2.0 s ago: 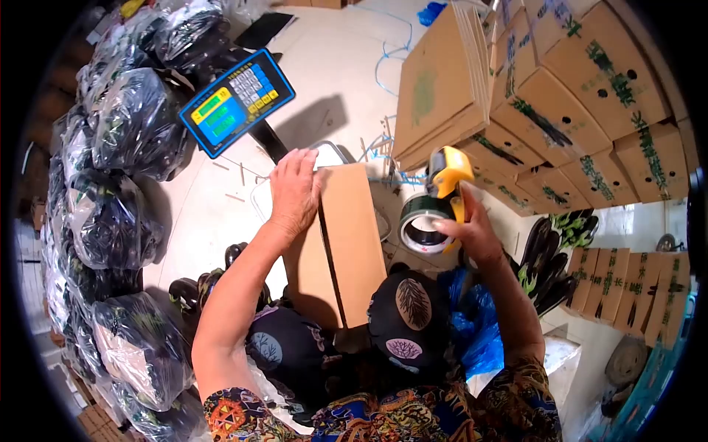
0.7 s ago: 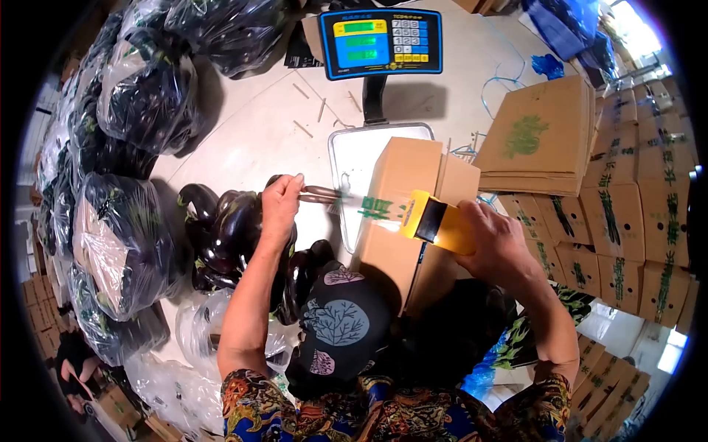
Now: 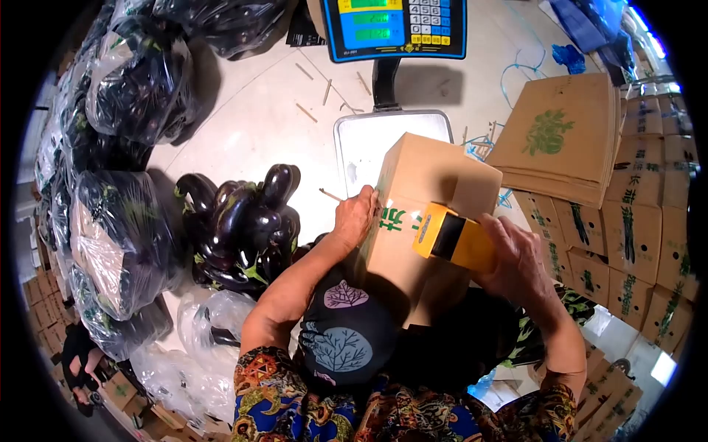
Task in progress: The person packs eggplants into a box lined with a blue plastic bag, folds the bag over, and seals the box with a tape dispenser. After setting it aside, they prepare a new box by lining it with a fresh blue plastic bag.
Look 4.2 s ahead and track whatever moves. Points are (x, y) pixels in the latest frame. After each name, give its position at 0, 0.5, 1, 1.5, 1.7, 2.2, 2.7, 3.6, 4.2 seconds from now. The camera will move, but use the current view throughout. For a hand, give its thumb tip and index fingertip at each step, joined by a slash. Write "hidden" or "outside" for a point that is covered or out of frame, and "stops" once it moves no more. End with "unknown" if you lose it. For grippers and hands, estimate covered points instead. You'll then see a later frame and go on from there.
cardboard box with green printed tape: (426, 221) (426, 232) (455, 244) (456, 242) (460, 244) (449, 235) (432, 218) (398, 198) (421, 202)
yellow tape dispenser: (454, 238) (457, 242) (461, 242) (494, 254) (507, 260) (496, 262) (438, 205) (456, 231) (469, 220)
left hand: (375, 193)/(368, 198) (369, 188)/(368, 177) (461, 183)/(466, 150) (474, 174)/(469, 159) (477, 177)/(475, 158) (407, 171)/(423, 184) (371, 144)/(371, 140) (359, 133)/(349, 146) (374, 130)/(377, 142)
right hand: (474, 264)/(482, 222) (478, 261)/(485, 230) (474, 264)/(487, 232) (509, 276)/(519, 247) (512, 276)/(524, 252) (494, 278)/(508, 250) (463, 237)/(472, 207) (460, 250)/(473, 226) (478, 249)/(498, 220)

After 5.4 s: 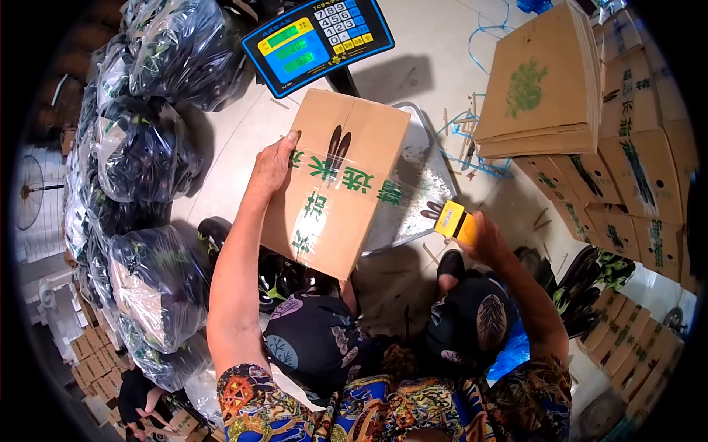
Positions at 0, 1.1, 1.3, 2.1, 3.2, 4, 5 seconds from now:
cardboard box with green printed tape: (334, 182) (357, 188) (401, 216) (386, 223) (413, 206) stops
yellow tape dispenser: (456, 223) (485, 221) (529, 173) (444, 188) (460, 202) (391, 205) (384, 193)
left hand: (295, 131)/(297, 147) (330, 140)/(327, 120) (438, 230)/(437, 170) (322, 229)/(338, 231) (411, 177)/(422, 186) (355, 189)/(356, 193) (276, 167)/(280, 176)
right hand: (458, 244)/(472, 220) (481, 219)/(485, 210) (542, 164)/(528, 162) (440, 178)/(442, 176) (453, 238)/(473, 187) (404, 240)/(419, 189) (398, 223)/(406, 184)

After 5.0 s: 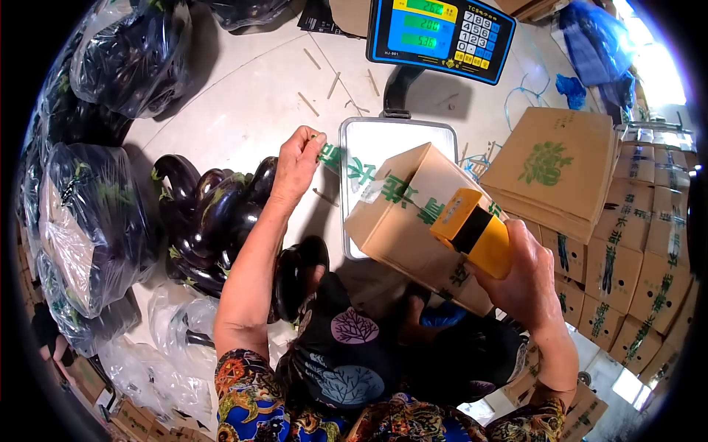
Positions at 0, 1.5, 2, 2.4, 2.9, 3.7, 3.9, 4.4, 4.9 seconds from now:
cardboard box with green printed tape: (426, 227) (431, 237) (450, 242) (465, 248) (459, 250) (454, 244) (454, 247) (433, 236) (422, 230)
yellow tape dispenser: (472, 231) (468, 232) (485, 261) (502, 284) (444, 273) (451, 265) (422, 287) (417, 272) (421, 271)
bundle of blue plastic bags: (480, 396) (480, 396) (480, 396) (480, 396) (480, 396) (480, 396) (480, 396) (480, 396) (460, 365)
left hand: (324, 135)/(322, 148) (447, 143)/(436, 131) (453, 165)/(431, 127) (453, 166)/(432, 131) (436, 148)/(425, 118) (427, 141)/(414, 119) (430, 141)/(414, 117) (411, 125)/(394, 103) (399, 115)/(382, 99)
right hand: (477, 264)/(501, 234) (474, 260)/(497, 235) (514, 297)/(535, 266) (517, 307)/(534, 290) (458, 293)/(479, 275) (455, 269)/(456, 266) (441, 306)/(444, 291) (449, 293)/(460, 284) (446, 334)/(456, 335)

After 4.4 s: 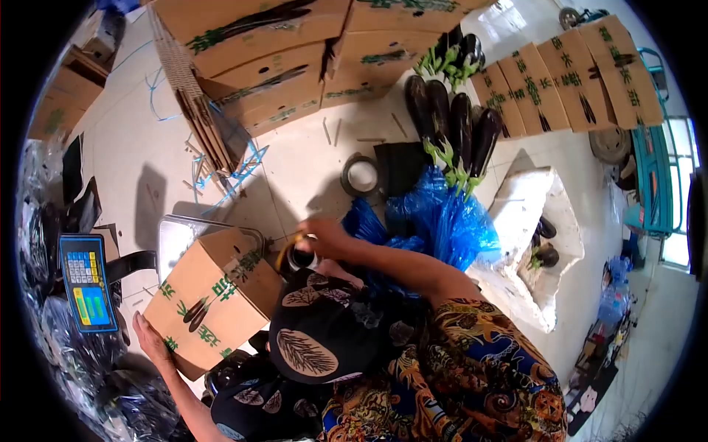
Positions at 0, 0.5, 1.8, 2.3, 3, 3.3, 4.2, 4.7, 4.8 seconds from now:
cardboard box with green printed tape: (210, 301) (209, 301) (209, 300) (206, 304) (218, 296) (240, 266) (407, 193) (404, 161) (403, 159)
bundle of blue plastic bags: (431, 230) (422, 240) (450, 269) stops
dark roll of tape: (361, 176) (361, 176) (363, 175) (246, 214) (259, 208) stops
flat black sheet: (400, 167) (401, 172) (395, 255) hidden hidden hidden hidden hidden hidden
right hand: (303, 249)/(301, 230) (397, 219)/(407, 202) (364, 198)/(359, 189) (241, 224)/(239, 214) (242, 227)/(237, 232) (289, 211)/(278, 213) (446, 229)/(428, 218) (427, 202)/(420, 200) (414, 215)/(410, 207)

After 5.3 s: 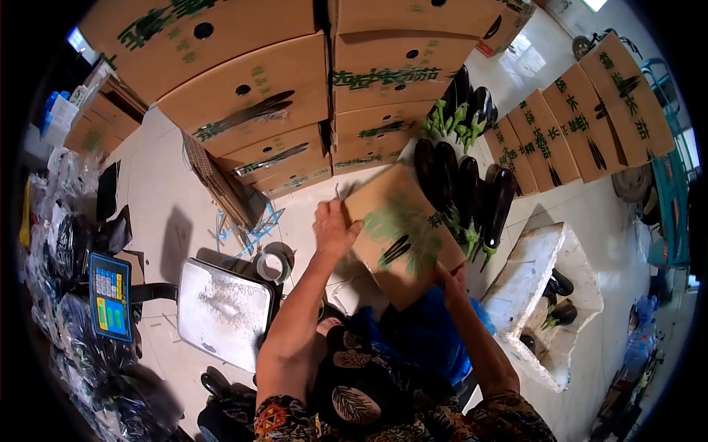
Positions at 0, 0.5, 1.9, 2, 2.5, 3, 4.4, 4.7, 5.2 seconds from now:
cardboard box with green printed tape: (402, 234) (388, 260) (399, 247) (399, 251) (388, 238) (393, 211) (367, 222) stops
folding cardboard box with green logo: (210, 186) (210, 186) (210, 186) (210, 186) (210, 186) (210, 186) (158, 176) (98, 237) (161, 403)
left hand: (360, 224)/(339, 201) (369, 265)/(360, 253) (369, 252)/(354, 227) (368, 250)/(350, 227) (363, 268)/(340, 251) (384, 254)/(359, 238) (151, 193)/(146, 193) (84, 312)/(80, 301) (122, 434)/(110, 421)
right hand: (439, 265)/(449, 251) (390, 191)/(389, 180) (426, 178)/(425, 172) (452, 206)/(456, 199) (423, 233)/(430, 214) (416, 183)/(421, 172) (219, 206)/(205, 180) (195, 220)/(172, 185) (188, 395)/(183, 377)

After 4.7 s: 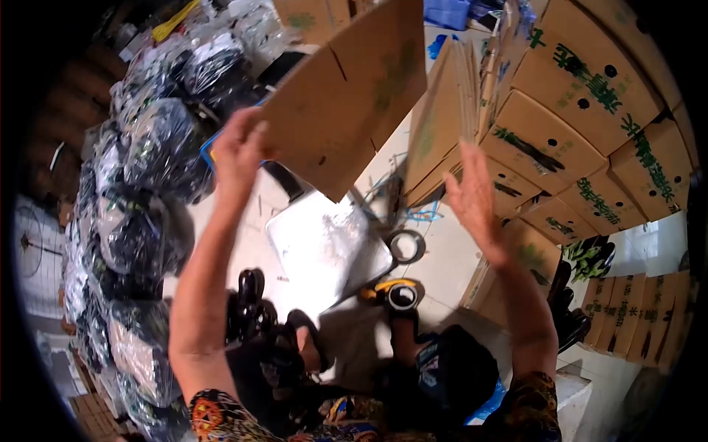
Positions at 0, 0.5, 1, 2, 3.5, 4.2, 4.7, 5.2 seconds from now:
yellow tape dispenser: (394, 294) (394, 294) (394, 294) (394, 294) (394, 294) (394, 294) (402, 301) (457, 229)
folding cardboard box with green logo: (348, 94) (247, 275) (282, 295) (279, 283) (280, 284) (306, 278) (298, 280) (322, 285)
left hand: (262, 124)/(267, 111) (146, 253)/(144, 228) (209, 218)/(209, 195) (222, 312)/(228, 288) (222, 238)/(232, 226) (224, 235)/(231, 234) (224, 233)/(231, 232) (242, 239)/(248, 238)
right hand: (449, 175)/(464, 140) (350, 297)/(362, 278) (289, 315)/(299, 279) (263, 278)/(229, 262) (294, 306)/(286, 266) (405, 270)/(411, 264) (407, 295)/(406, 278) (470, 239)/(465, 237)

